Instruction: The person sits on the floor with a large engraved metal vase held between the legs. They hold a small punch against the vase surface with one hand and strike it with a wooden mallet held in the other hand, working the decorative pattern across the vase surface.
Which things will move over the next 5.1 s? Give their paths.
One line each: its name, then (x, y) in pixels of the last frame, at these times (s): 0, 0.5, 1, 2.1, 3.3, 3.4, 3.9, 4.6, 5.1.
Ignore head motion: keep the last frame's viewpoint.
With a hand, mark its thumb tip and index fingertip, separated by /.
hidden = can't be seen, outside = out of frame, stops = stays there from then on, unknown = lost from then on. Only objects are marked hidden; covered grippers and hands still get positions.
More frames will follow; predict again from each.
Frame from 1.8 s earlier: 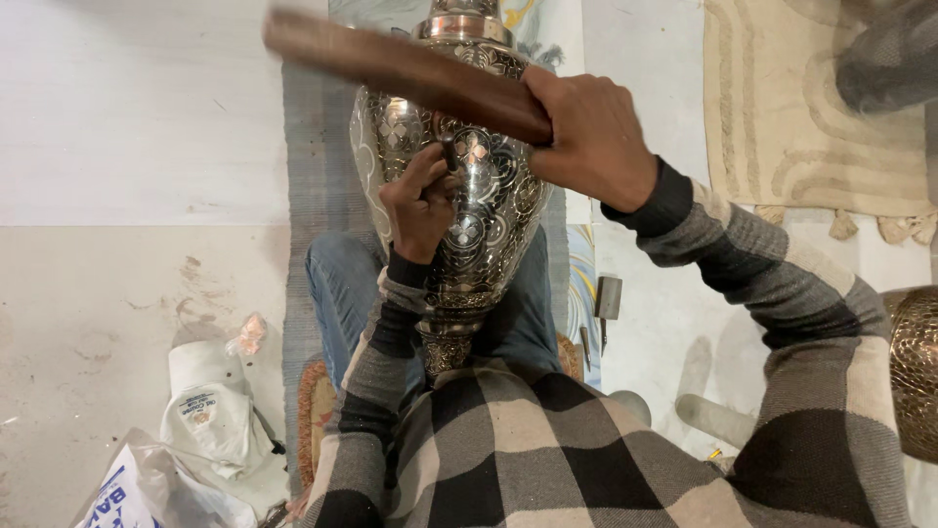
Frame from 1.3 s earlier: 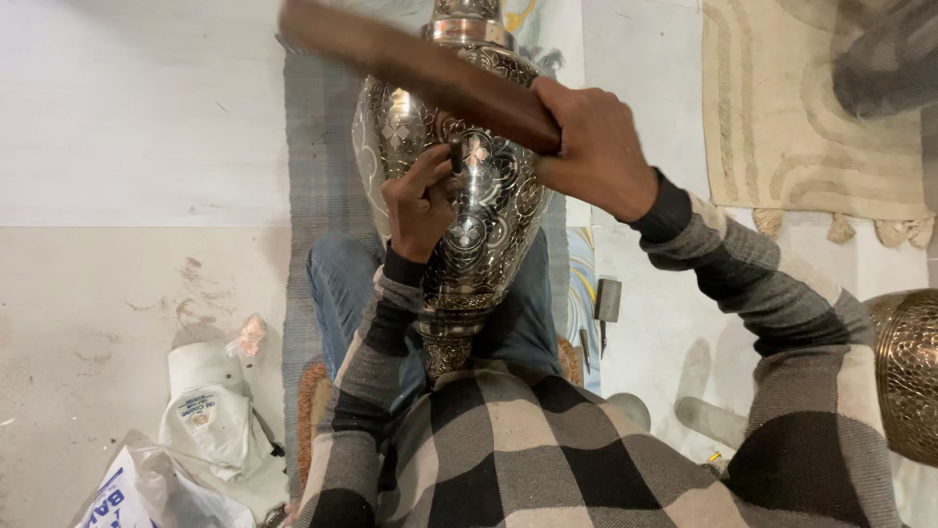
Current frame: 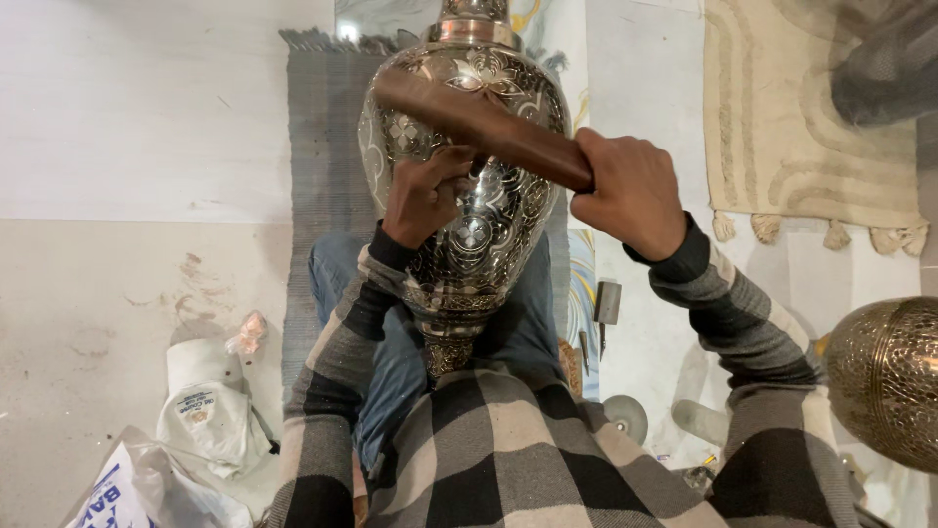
wooden mallet stick: (495, 133) (521, 103) (520, 135) (585, 151) (475, 103) (539, 76) (484, 115) (503, 133) (489, 127)
small metal punch: (476, 161) (480, 161) (484, 165) (464, 152) (475, 149) (474, 150) (476, 152) (476, 161) (436, 175)
left hand: (454, 166)/(476, 148) (468, 169)/(481, 149) (458, 173)/(486, 150) (461, 167)/(464, 136) (453, 171)/(465, 141) (457, 171)/(469, 141) (459, 166)/(474, 147) (464, 170)/(475, 153) (426, 181)/(429, 154)
right hand: (577, 186)/(580, 159) (570, 196)/(579, 173) (566, 213)/(575, 193) (536, 252)/(551, 228) (555, 181)/(558, 146) (552, 173)/(562, 145) (560, 194)/(572, 164) (572, 223)/(579, 192) (540, 221)/(546, 179)

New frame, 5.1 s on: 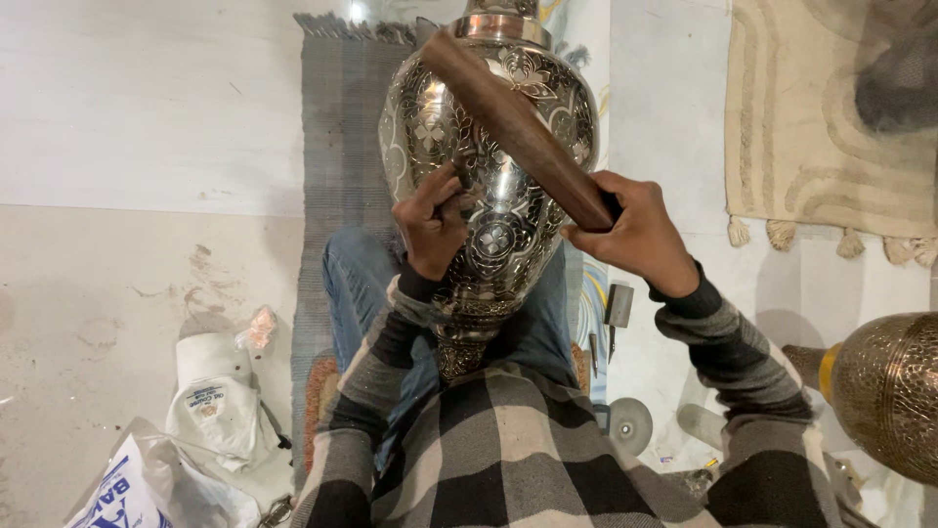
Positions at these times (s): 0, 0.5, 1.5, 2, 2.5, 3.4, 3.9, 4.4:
wooden mallet stick: (520, 132) (438, 128) (464, 142) (449, 121) (454, 115) (477, 127) (511, 91) (532, 100)
small metal punch: (462, 179) (457, 175) (463, 176) (467, 174) (472, 172) (477, 171) stops
left hand: (450, 185)/(457, 157) (455, 180)/(446, 157) (463, 174)/(457, 150) (466, 180)/(472, 171) (467, 181)/(471, 160) (464, 182)/(477, 160) (469, 191)/(477, 161) (466, 190)/(478, 162)
right hand: (569, 232)/(576, 188) (556, 177)/(547, 131) (560, 178)/(547, 127) (569, 183)/(559, 135) (563, 187)/(558, 137) (572, 194)/(575, 153) (572, 202)/(574, 158) (574, 208)/(581, 172)

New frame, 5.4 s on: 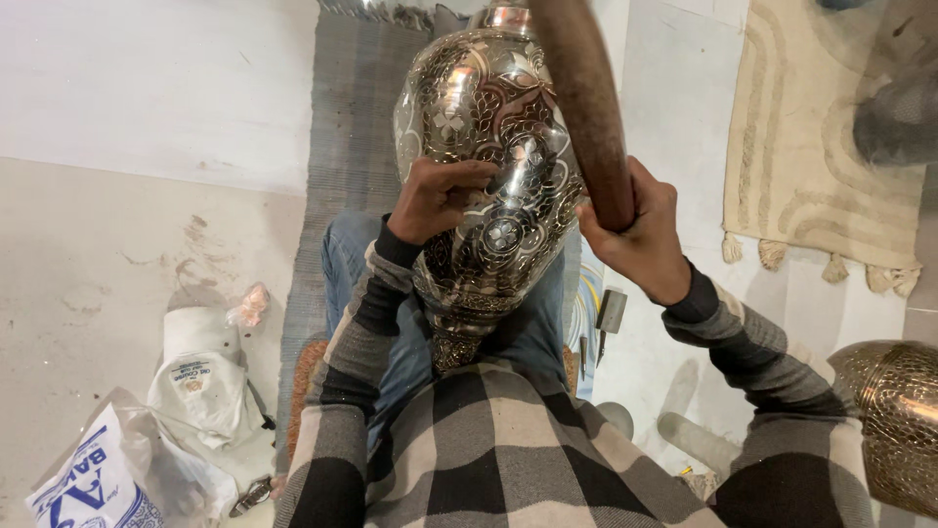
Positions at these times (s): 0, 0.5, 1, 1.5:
wooden mallet stick: (585, 103) (529, 170) (576, 237) (608, 129)
small metal punch: (491, 177) (495, 184) (501, 153) (507, 163)
left hand: (481, 196)/(497, 164) (485, 190)/(505, 167) (498, 166)/(509, 139) (491, 176)/(508, 157)
right hand: (585, 214)/(600, 188) (596, 248)/(611, 226) (526, 298)/(540, 292) (573, 233)/(592, 220)

